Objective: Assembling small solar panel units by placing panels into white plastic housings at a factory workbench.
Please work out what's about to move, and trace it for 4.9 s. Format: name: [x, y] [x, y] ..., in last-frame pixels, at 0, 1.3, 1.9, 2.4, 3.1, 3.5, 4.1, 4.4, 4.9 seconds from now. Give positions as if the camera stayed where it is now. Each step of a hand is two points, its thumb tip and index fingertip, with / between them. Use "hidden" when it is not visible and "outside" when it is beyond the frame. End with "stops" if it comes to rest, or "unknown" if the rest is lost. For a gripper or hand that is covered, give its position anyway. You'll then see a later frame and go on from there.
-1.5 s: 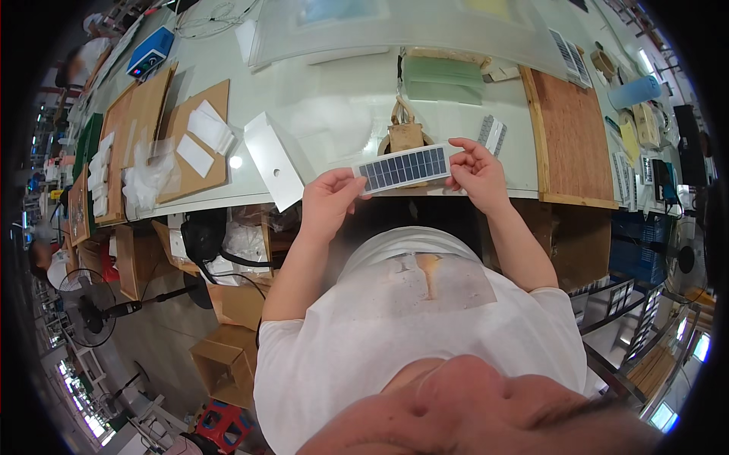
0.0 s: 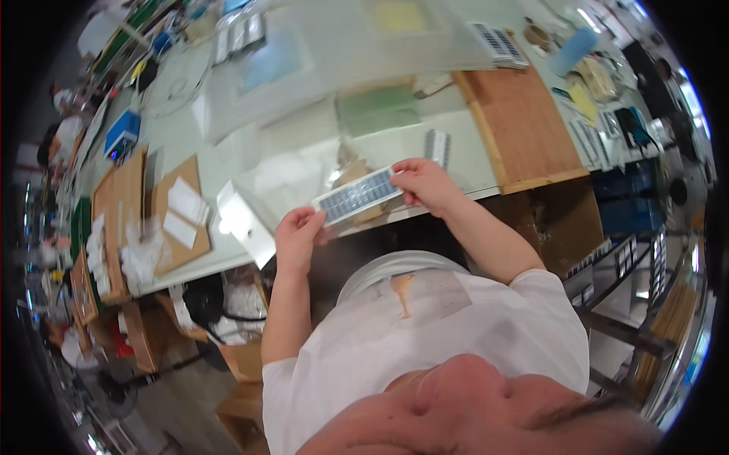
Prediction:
small white-bordered solar panel: [358, 196] [475, 40] [489, 44] stops
clear rectangular glass plate: hidden hidden [379, 111] [377, 112] [385, 219] [373, 218] [349, 215] [363, 191] [365, 194]
translucent plastic film strip: hidden hidden hidden hidden [297, 182] [310, 207] [346, 207] [365, 189] [367, 192]
left hand: [322, 213]/[318, 213] [316, 225]/[314, 229] [325, 221]/[321, 224] [308, 204]/[301, 195] [306, 202]/[305, 199] [301, 212]/[307, 204] [313, 186]/[323, 184] [341, 176]/[339, 179] [347, 181]/[340, 186]
right hand: [393, 180]/[393, 176] [483, 53]/[487, 56] [414, 120]/[413, 106] [409, 100]/[407, 97] [393, 216]/[390, 196] [385, 218]/[379, 199] [363, 221]/[355, 200] [383, 205]/[383, 183] [383, 212]/[385, 193]

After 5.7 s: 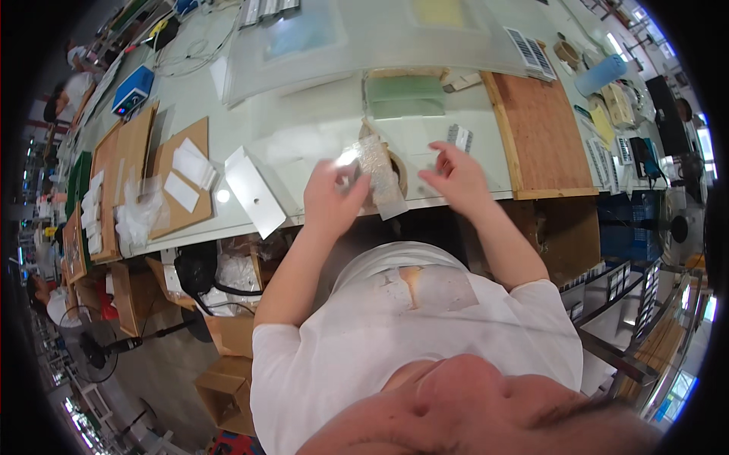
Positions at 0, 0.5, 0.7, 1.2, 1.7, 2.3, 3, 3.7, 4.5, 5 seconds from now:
solar cell strip with grey back and blue front: [459, 143] [457, 158] [457, 158] [458, 153] [457, 156] [459, 158] [383, 175] stops
left hand: [365, 184]/[349, 175] [380, 220]/[382, 214] [376, 220]/[378, 215] [374, 221]/[376, 215] unknown
right hand: [425, 176]/[435, 150] [457, 153]/[470, 130] [457, 150]/[469, 130] [458, 146]/[471, 124] [455, 148]/[470, 129] [462, 142]/[475, 130] [382, 138]/[383, 133] [368, 141]/[367, 137] stops

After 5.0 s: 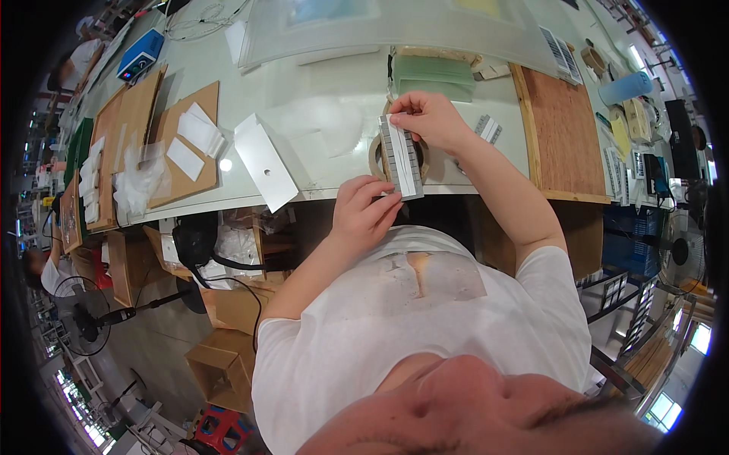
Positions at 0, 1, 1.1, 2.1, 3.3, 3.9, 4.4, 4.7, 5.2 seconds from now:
left hand: [394, 205]/[398, 197] [394, 206]/[398, 197] [395, 206]/[399, 197] [394, 206]/[398, 196] [283, 212]/[268, 194] [251, 190]/[251, 186] [248, 184]/[245, 178] [284, 184]/[267, 180] [270, 180]/[266, 180]
right hand: [393, 120]/[392, 116] [406, 110]/[405, 102] [410, 108]/[408, 100] [418, 116]/[407, 113] [439, 130]/[433, 123] [440, 135]/[436, 127] [435, 145]/[430, 137] [420, 160]/[414, 151] [429, 164]/[424, 155]

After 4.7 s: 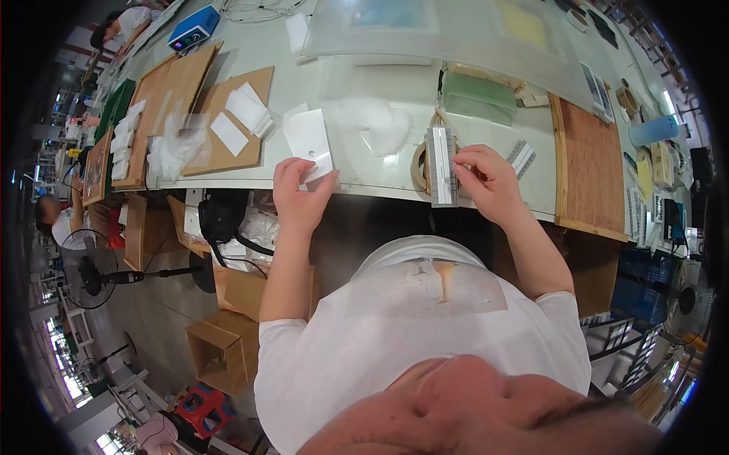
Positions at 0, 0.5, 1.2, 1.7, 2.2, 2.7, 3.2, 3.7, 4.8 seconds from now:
solar cell strip with grey back and blue front: [442, 166] [442, 166] [442, 166] hidden hidden hidden hidden [442, 167] [432, 177]
white backing sheet with round hole: [309, 146] [307, 148] [453, 138] [445, 164] [442, 164] [441, 165] [442, 165] [443, 167] [432, 177]
left hand: [327, 174]/[311, 167] [313, 168]/[309, 167] [426, 163]/[417, 145] [436, 158]/[418, 162] [434, 159]/[418, 160] [433, 161]/[417, 162] [436, 160]/[429, 156] [406, 168]/[406, 153] [385, 178]/[389, 169]
right hand: [460, 171]/[456, 162] [468, 176]/[464, 167] [449, 159]/[436, 165] [456, 196]/[464, 185] [453, 198]/[459, 195] [451, 202]/[457, 198] [450, 211]/[454, 197] [480, 174]/[483, 164] [475, 180]/[478, 166]

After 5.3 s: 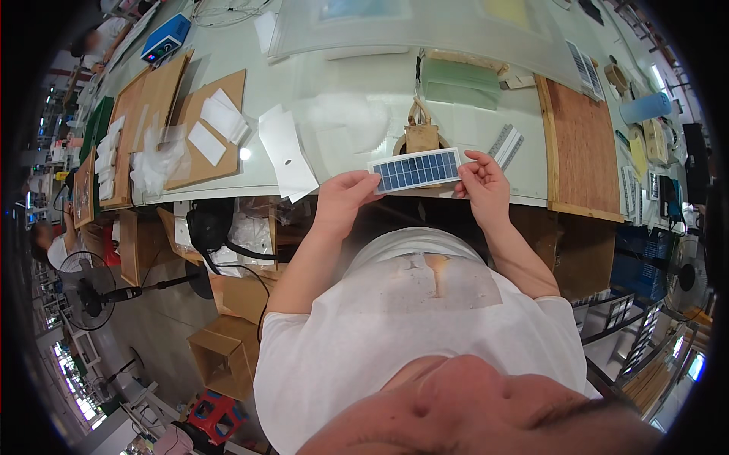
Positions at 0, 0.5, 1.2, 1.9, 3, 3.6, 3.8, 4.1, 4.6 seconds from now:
solar cell strip with grey back and blue front: [415, 171] [417, 169] [416, 170] [415, 169] [416, 172] [418, 164] [420, 167] [557, 119] [614, 112]
white backing sheet with round hole: [415, 171] [417, 169] [416, 170] [415, 169] [416, 172] [418, 164] [420, 167] [557, 119] [614, 112]
left hand: [372, 176]/[377, 178] [376, 171]/[378, 178] [372, 177]/[375, 169] [380, 174]/[372, 169] [380, 175]/[373, 171] [375, 170]/[372, 166] [374, 169]/[368, 167] [370, 159]/[366, 160] [357, 165]/[354, 164]
right hand: [463, 170]/[464, 154] [464, 170]/[466, 155] [466, 171]/[468, 155] [464, 174]/[462, 148] [462, 176]/[461, 148] [456, 162]/[460, 147] [457, 166]/[458, 159] [580, 152]/[580, 147] [615, 125]/[618, 127]

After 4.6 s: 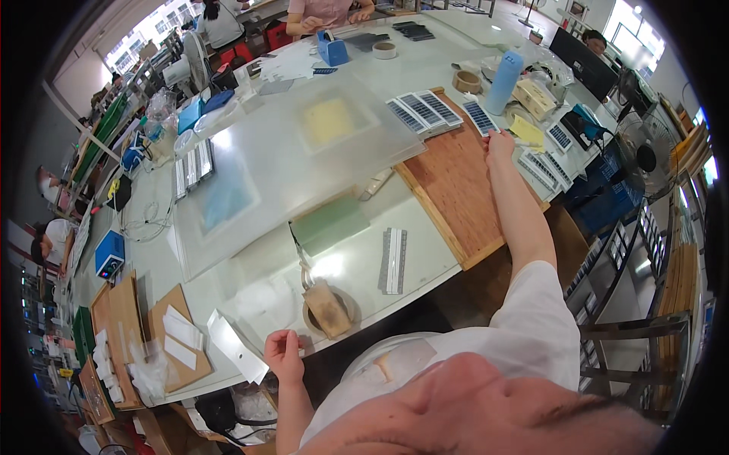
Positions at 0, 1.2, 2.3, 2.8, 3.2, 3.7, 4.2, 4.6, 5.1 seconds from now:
solar cell strip with grey back and blue front: [480, 118] [451, 109] [457, 106] stops
white backing sheet with round hole: [480, 118] [451, 109] [457, 106] stops
right hand: [488, 129]/[492, 128] [465, 126]/[465, 120] [448, 126]/[446, 115] [434, 132]/[431, 123] [434, 131]/[435, 121] [452, 129]/[454, 117] [450, 128]/[456, 119] [443, 126]/[450, 120] [447, 124]/[455, 115]

